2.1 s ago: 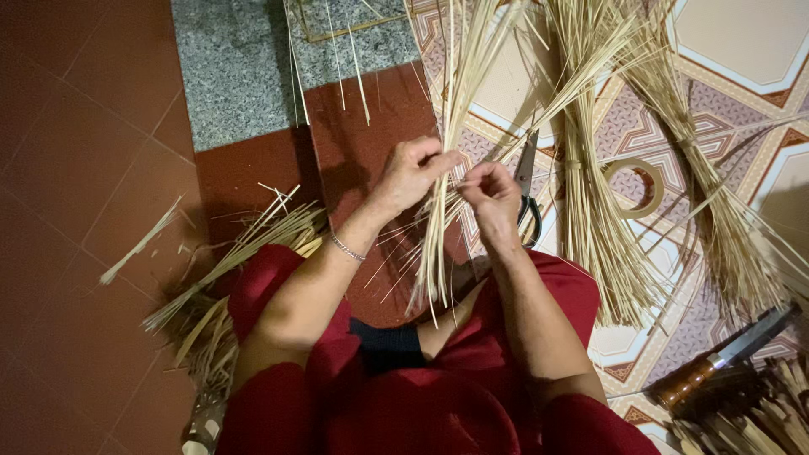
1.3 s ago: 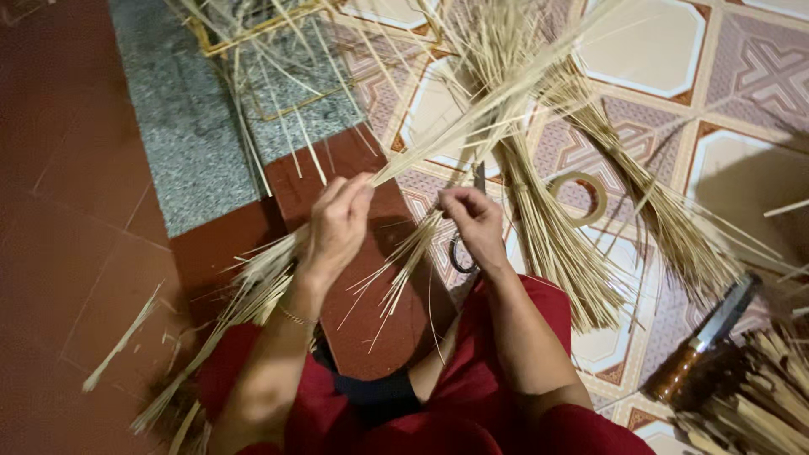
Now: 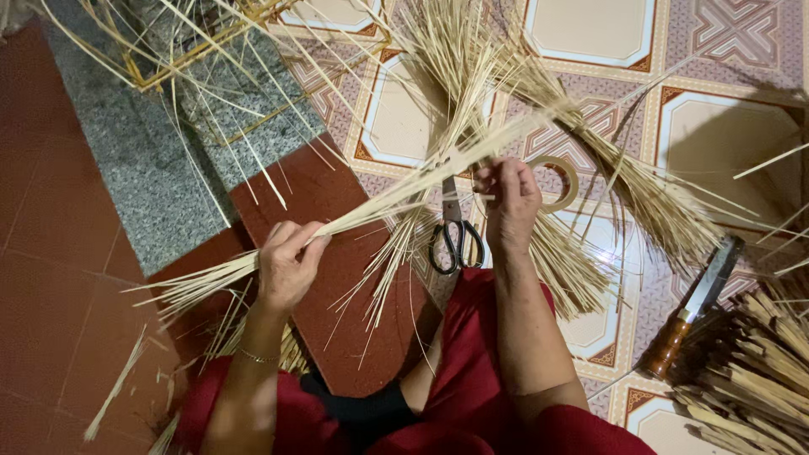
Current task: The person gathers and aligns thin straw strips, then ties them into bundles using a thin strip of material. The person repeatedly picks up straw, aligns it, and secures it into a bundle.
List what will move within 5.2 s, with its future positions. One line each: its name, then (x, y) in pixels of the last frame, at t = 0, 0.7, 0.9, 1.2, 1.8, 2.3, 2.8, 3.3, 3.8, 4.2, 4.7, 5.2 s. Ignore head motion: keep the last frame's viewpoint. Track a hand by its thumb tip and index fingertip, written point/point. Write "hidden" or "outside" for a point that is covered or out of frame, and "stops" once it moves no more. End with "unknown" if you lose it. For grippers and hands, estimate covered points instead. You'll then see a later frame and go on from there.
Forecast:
long bunch of thin straw strips: (360, 215) (361, 210) (350, 196) (348, 197) (359, 209) (200, 215) (187, 258) (246, 231) (293, 239) (303, 243) (311, 266) (318, 264)
small bunch of a few straw strips: hidden (445, 182) (422, 192) (422, 194) (424, 207) (419, 211) (445, 210) (405, 232) (379, 264) (378, 261) (359, 281) (369, 272)
left hand: (325, 236)/(322, 222) (338, 237)/(339, 228) (340, 225)/(340, 226) (341, 223)/(342, 228) (354, 227)/(358, 224) (213, 230)/(215, 218) (196, 268)/(195, 258) (240, 262)/(241, 256) (275, 269)/(280, 258) (288, 269)/(290, 255) (287, 286)/(285, 279) (285, 287)/(282, 279)
right hand: (506, 162)/(495, 165) (440, 184)/(436, 182) (446, 183)/(440, 183) (443, 185)/(438, 189) (400, 215)/(391, 213) (477, 181)/(472, 185) (478, 187)/(476, 192) (441, 212)/(439, 207) (407, 216)/(400, 201) (403, 245)/(396, 240) (402, 253)/(405, 237) (403, 238)/(406, 239)

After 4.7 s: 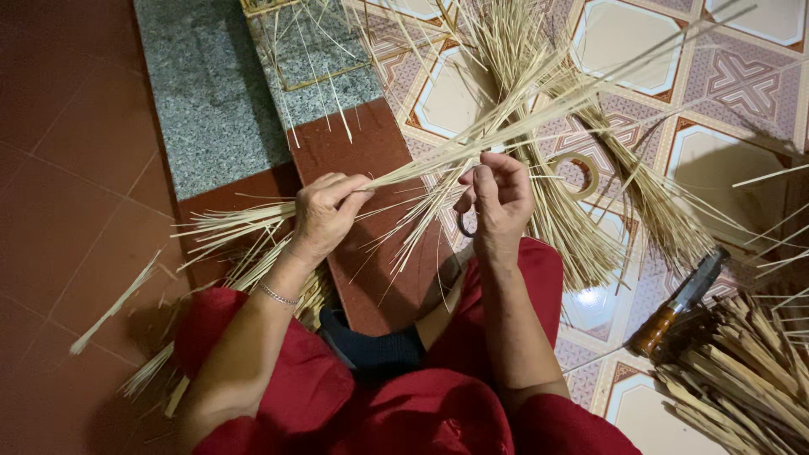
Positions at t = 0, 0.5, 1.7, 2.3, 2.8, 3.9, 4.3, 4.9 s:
long bunch of thin straw strips: (394, 176) (400, 176) (392, 178) (391, 188) (379, 168) (384, 171) (386, 176) (329, 143)
small bunch of a few straw strips: (436, 193) (446, 189) (457, 194) (460, 193) (461, 176) (439, 179) (441, 180) (442, 198)
left hand: (369, 189)/(368, 183) (365, 191)/(366, 183) (372, 190)/(367, 177) (380, 197)/(374, 178) (368, 186)/(360, 180) (380, 184)/(380, 196) (385, 197)/(387, 194) (325, 163)/(332, 159)
right hand: (483, 169)/(486, 159) (484, 160)/(483, 164) (512, 161)/(539, 126) (518, 145)/(512, 139) (503, 163)/(481, 161) (427, 181)/(412, 179) (424, 180)/(409, 181) (487, 178)/(478, 180)

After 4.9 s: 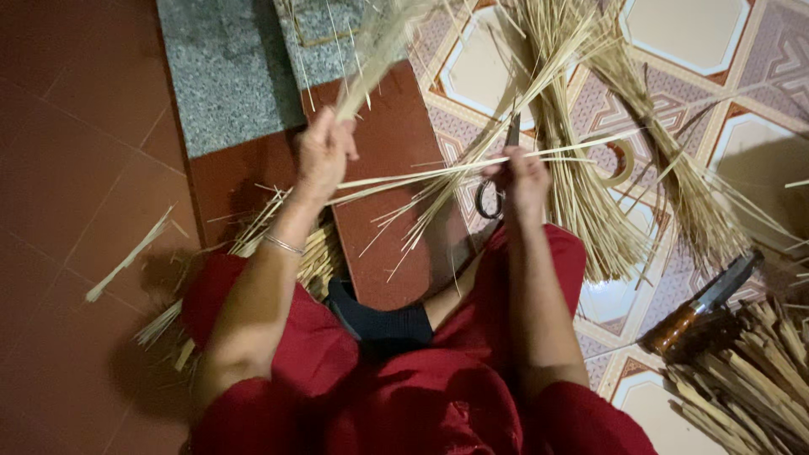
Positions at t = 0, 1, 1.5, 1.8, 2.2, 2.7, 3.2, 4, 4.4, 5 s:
long bunch of thin straw strips: (350, 101) (395, 124) (406, 137) (403, 134) (396, 127) (384, 125) (361, 122) (377, 142) (372, 137) (331, 139)
small bunch of a few straw strips: (468, 168) (489, 175) (505, 164) (500, 163) (496, 169) (495, 174) (478, 180) stops
single thin straw strip: hidden hidden hidden hidden hidden hidden hidden hidden (535, 109) (613, 139)
left hand: (345, 122)/(353, 119) (369, 139)/(373, 127) (379, 151)/(386, 137) (386, 156)/(389, 150) (382, 153)/(383, 169) (369, 150)/(375, 157) (359, 150)/(359, 155) (369, 168)/(373, 169) (363, 163)/(367, 162) (315, 157)/(320, 154)
right hand: (518, 149)/(508, 151) (529, 126)/(532, 105) (520, 116)/(516, 100) (486, 138)/(475, 128) (516, 144)/(505, 144) (591, 157)/(581, 160) (605, 159)/(631, 159) (568, 83)/(560, 87) (601, 97)/(587, 105) (764, 155)/(751, 157)

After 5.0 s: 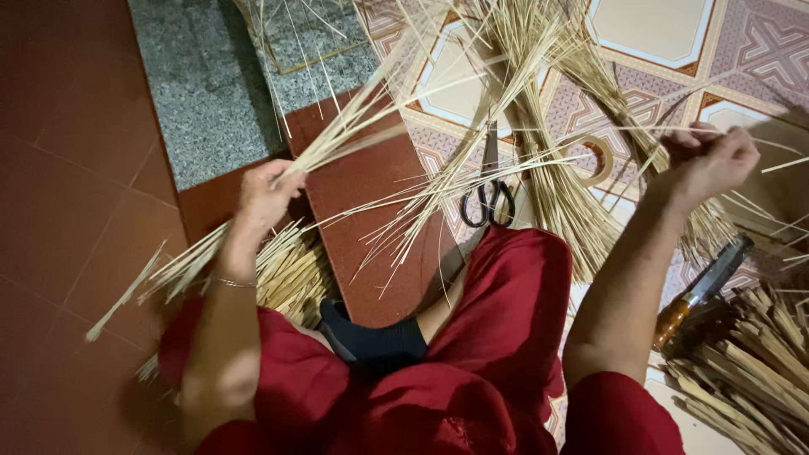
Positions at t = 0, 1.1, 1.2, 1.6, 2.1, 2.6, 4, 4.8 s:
long bunch of thin straw strips: (313, 154) (280, 150) (294, 155) (330, 162) (322, 151) (365, 165) (299, 143) (336, 155)
single thin straw strip: (594, 129) (537, 183) (526, 167) hidden hidden hidden hidden hidden
single thin straw strip: hidden hidden hidden hidden (446, 131) (419, 157) (486, 167) hidden
left hand: (299, 174)/(305, 170) (278, 177)/(278, 169) (291, 178)/(292, 171) (320, 187)/(322, 179) (324, 170)/(328, 164) (375, 175)/(377, 173) (317, 147)/(315, 143) (345, 173)/(349, 167)
right hand: (744, 132)/(732, 135) (658, 151)/(648, 157) (621, 149)/(614, 151) (579, 107)/(575, 105) (547, 98)/(543, 110) (429, 153)/(433, 162) (489, 159)/(491, 168) (453, 123)/(446, 105)

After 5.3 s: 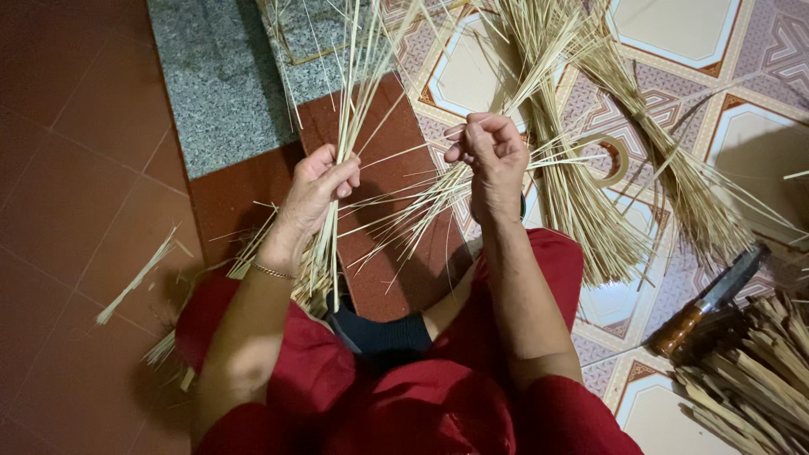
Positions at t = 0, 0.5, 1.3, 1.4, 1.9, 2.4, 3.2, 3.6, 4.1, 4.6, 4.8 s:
long bunch of thin straw strips: (345, 145) (351, 144) (371, 153) (373, 153) (402, 158) (419, 150) (376, 42) (375, 58) (434, 40) (487, 103) (486, 117)
left hand: (355, 163)/(355, 164) (358, 163)/(361, 163) (372, 173)/(379, 172) (373, 174)/(380, 175) (380, 180)/(388, 189) (382, 188)/(380, 184) (389, 83)/(374, 91) (382, 110)/(380, 111) (367, 131)/(373, 129) (391, 170)/(397, 172) (390, 178)/(392, 186)
right hand: (476, 125)/(471, 122) (489, 130)/(487, 133) (479, 128)/(474, 118) (462, 134)/(461, 115) (427, 144)/(431, 113) (448, 118)/(441, 125) outside/(383, 7) (353, 59)/(353, 53) (419, 33)/(419, 41) (484, 92)/(483, 88) (487, 105)/(487, 98)

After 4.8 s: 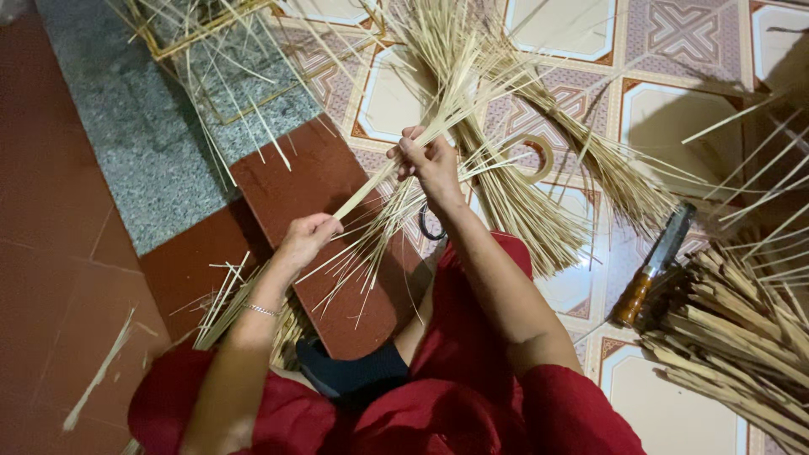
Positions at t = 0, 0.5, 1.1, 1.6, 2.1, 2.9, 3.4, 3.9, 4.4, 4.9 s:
long bunch of thin straw strips: (411, 149) (408, 167) (414, 178) (378, 204) (353, 214) (333, 211) (328, 213) (308, 214) (279, 195) (271, 193)
black-handled scissors: (431, 211) (431, 211) (431, 211) (431, 211) (431, 211) (431, 211) (431, 211) (431, 211) (431, 211) (447, 195)
single thin straw strip: hidden hidden hidden hidden (492, 172) (538, 177) (600, 143) (584, 155) hidden hidden
left hand: (335, 222)/(339, 229) (304, 233)/(306, 242) (325, 238)/(327, 232) (343, 227)/(348, 229) (324, 230)/(329, 232) (307, 231)/(312, 231) (306, 231)/(310, 228) (297, 228)/(301, 225) (263, 210)/(268, 209) (256, 212)/(263, 211)
right hand: (406, 139)/(406, 133) (425, 142)/(418, 143) (403, 174)/(397, 178) (419, 173)/(413, 169) (521, 161)/(512, 151) (577, 159)/(573, 141) (584, 164)/(580, 148) (586, 192)/(568, 184) (455, 217)/(456, 214) (450, 216)/(463, 210)

